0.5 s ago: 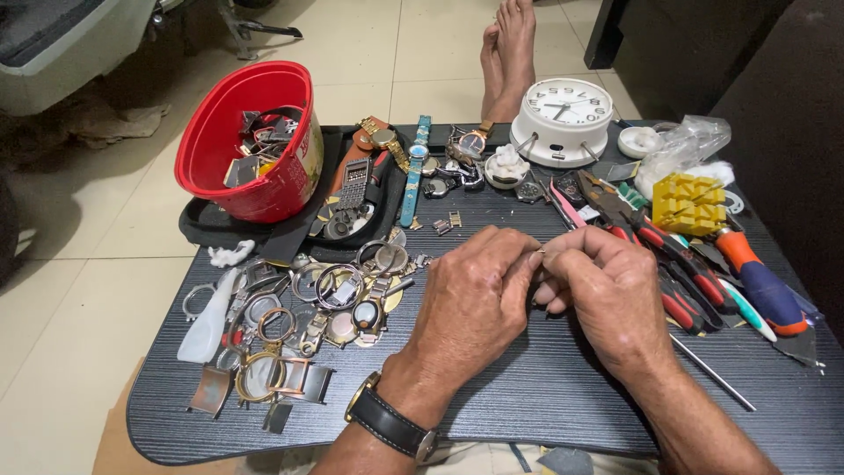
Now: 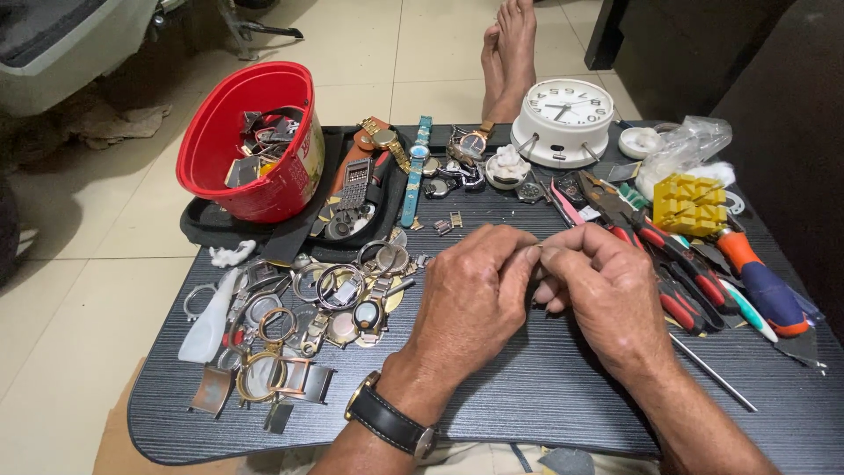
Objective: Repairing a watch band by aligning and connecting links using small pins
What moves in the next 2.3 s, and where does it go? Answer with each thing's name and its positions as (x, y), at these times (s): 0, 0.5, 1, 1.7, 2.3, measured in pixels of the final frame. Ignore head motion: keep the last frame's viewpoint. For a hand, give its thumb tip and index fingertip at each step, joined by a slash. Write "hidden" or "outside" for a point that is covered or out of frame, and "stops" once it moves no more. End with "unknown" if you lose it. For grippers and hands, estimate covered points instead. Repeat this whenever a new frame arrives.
gold metal-band wristwatch: (537, 273) (481, 301) (455, 322) (421, 352) (421, 352)
small metal watch hammer: (692, 356) (692, 356) (692, 356) (577, 266) (573, 262)
tiny watch band pin: (504, 226) (465, 201) (521, 250) (532, 250) (525, 255)
left hand: (528, 250)/(536, 252) (454, 207)/(463, 210) (504, 248)/(510, 253) (524, 262)/(529, 263) (532, 266)/(532, 245)
right hand: (552, 257)/(541, 256) (506, 298)/(507, 281) (572, 272)/(574, 256) (598, 289)/(599, 277) (589, 281)/(592, 277)

